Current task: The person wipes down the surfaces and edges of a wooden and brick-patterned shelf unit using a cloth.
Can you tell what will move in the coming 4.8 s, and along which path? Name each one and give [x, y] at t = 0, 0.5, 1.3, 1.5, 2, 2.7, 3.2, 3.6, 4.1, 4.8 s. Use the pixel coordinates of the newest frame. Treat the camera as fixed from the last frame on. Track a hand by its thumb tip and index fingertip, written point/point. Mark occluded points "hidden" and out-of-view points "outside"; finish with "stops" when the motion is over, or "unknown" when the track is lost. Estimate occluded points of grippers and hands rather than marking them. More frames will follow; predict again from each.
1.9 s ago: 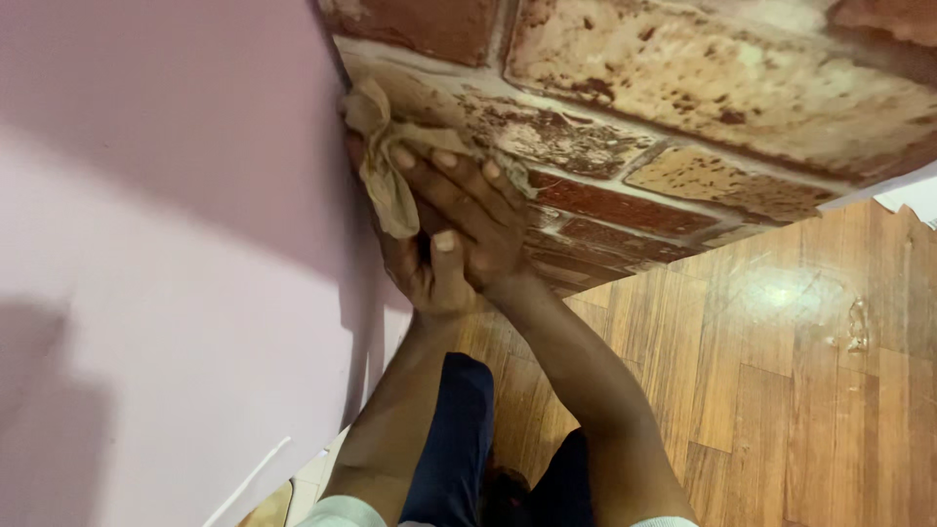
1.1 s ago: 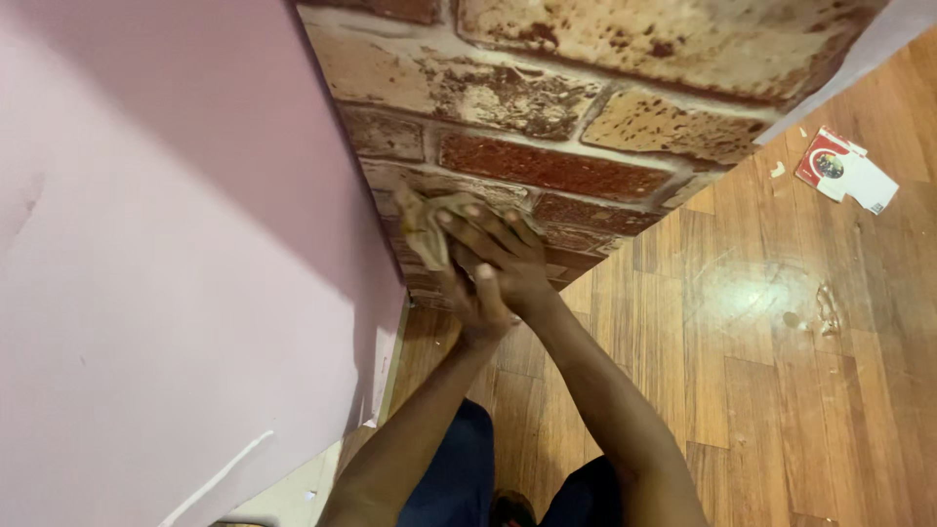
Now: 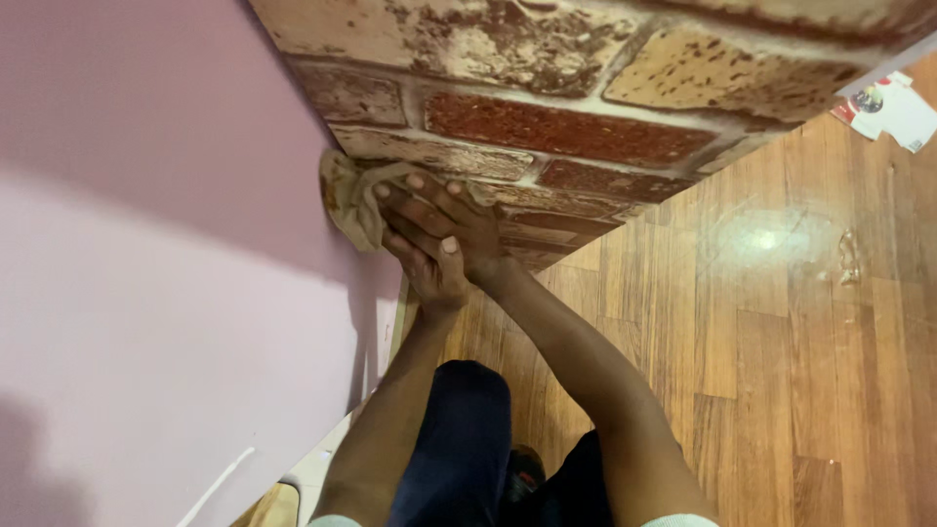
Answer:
beige cleaning cloth: [366, 193] [677, 191] [428, 247] [516, 234] [498, 245] [399, 239] [529, 269] [566, 422] [569, 514] hidden
left hand: [459, 238]/[413, 200] [626, 295]/[624, 225] [502, 295]/[448, 246] [540, 313]/[500, 242] [532, 330]/[500, 258] [468, 300]/[433, 260] [501, 271]/[522, 268] [585, 476]/[560, 385] [550, 494]/[550, 453] unknown
right hand: [428, 225]/[425, 205] [572, 212]/[566, 198] [450, 261]/[440, 250] [504, 252]/[513, 234] [496, 257]/[497, 240] [417, 262]/[409, 240] [518, 296]/[510, 284] [572, 385]/[578, 381] [578, 458]/[586, 457] unknown

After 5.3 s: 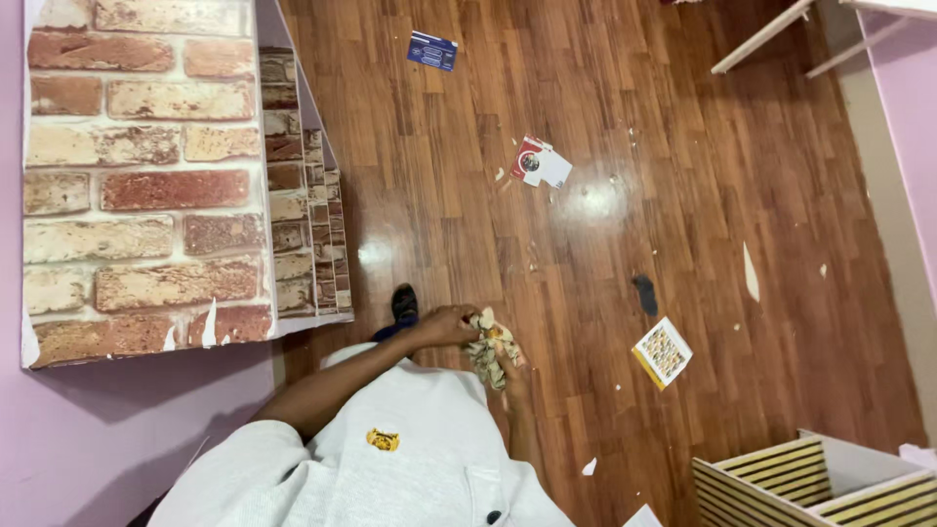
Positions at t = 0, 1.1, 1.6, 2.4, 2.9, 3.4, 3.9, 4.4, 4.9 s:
beige cleaning cloth: [492, 347] outside outside outside outside outside outside outside outside
left hand: [479, 340]/[479, 318] outside outside outside outside outside outside outside outside
right hand: [499, 348]/[496, 334] outside outside outside outside outside outside outside outside

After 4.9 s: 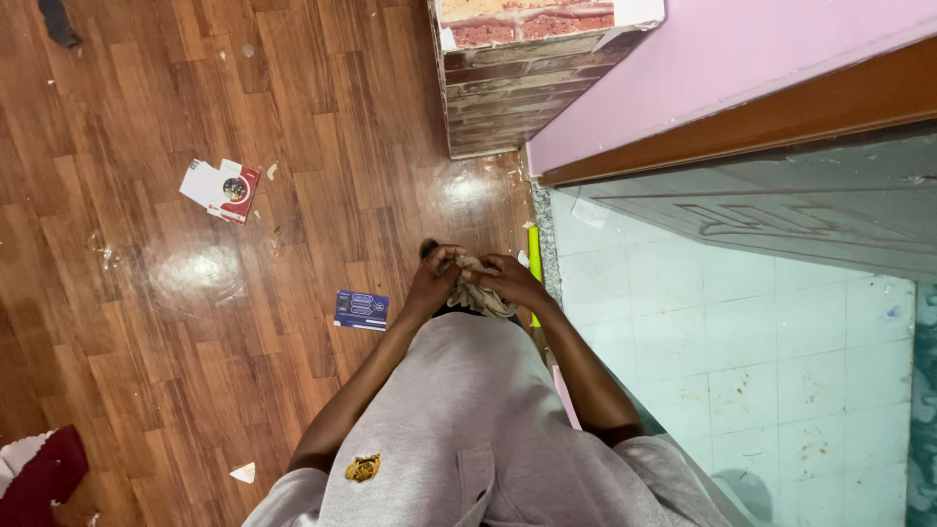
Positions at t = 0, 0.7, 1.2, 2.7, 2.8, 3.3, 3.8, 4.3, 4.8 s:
beige cleaning cloth: [477, 288] [511, 263] [543, 158] [475, 111] [480, 103] [544, 112] [495, 125] [478, 132] [469, 138]
left hand: [459, 265]/[464, 253] [504, 238]/[506, 225] [541, 180]/[547, 152] [485, 137]/[458, 122] [497, 131]/[478, 133] [525, 130]/[537, 117] [501, 143]/[491, 125] [495, 147]/[477, 127] [503, 157]/[482, 138]
right hand: [467, 277]/[471, 269] [520, 238]/[510, 241] [552, 186]/[555, 152] [476, 130]/[468, 114] [488, 118]/[483, 109] [528, 117]/[512, 101] [498, 138]/[502, 123] [482, 150]/[483, 131] [473, 147]/[473, 140]

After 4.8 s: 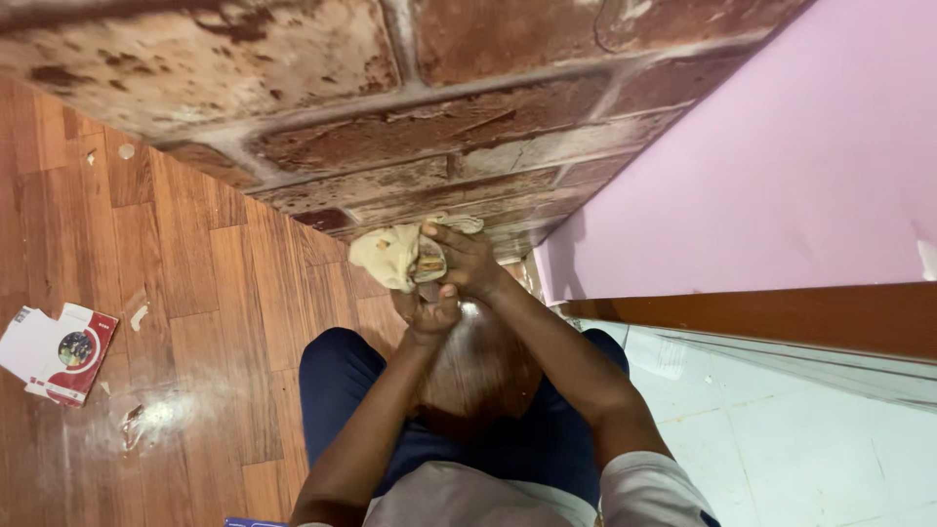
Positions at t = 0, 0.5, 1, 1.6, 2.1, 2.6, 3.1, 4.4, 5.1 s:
beige cleaning cloth: [401, 253] [407, 241] [423, 238] [566, 228] [411, 277] [424, 261] [542, 245] [454, 269] [391, 279]
left hand: [478, 289]/[424, 251] [477, 285]/[410, 256] [470, 292]/[416, 254] [557, 277]/[552, 244] [428, 288]/[384, 281] [434, 282]/[411, 267] [533, 271]/[526, 254] [463, 281]/[461, 267] [399, 289]/[401, 277]
right hand: [421, 270]/[416, 256] [406, 260]/[414, 238] [454, 250]/[472, 230] [511, 244]/[526, 230] [424, 285]/[425, 279] [432, 274]/[436, 268] [511, 259]/[505, 250] [460, 272]/[462, 270] [416, 287]/[408, 279]

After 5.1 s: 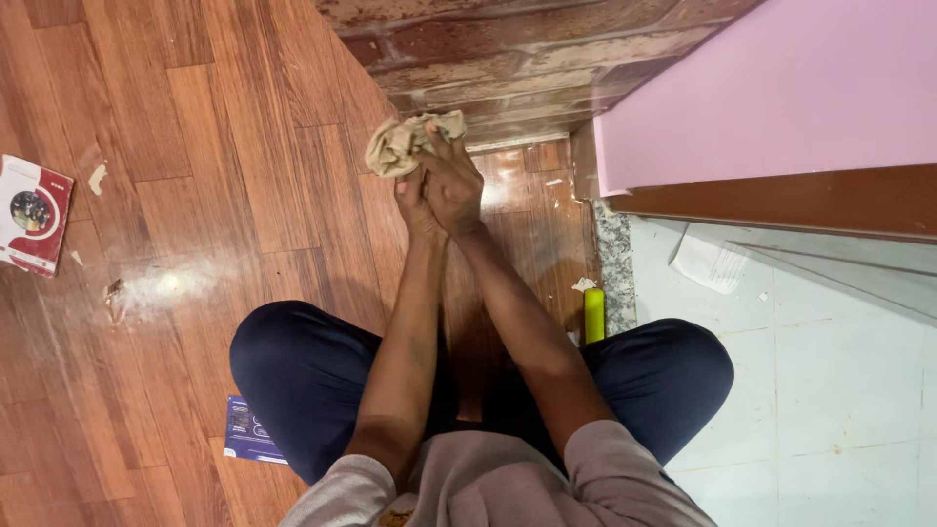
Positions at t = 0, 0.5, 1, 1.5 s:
beige cleaning cloth: [407, 142] [482, 164] [457, 337] hidden
left hand: [417, 158]/[419, 143] [493, 178]/[502, 179] [435, 272]/[440, 275] unknown
right hand: [441, 155]/[431, 143] [512, 175]/[491, 157] [436, 282]/[424, 297] unknown

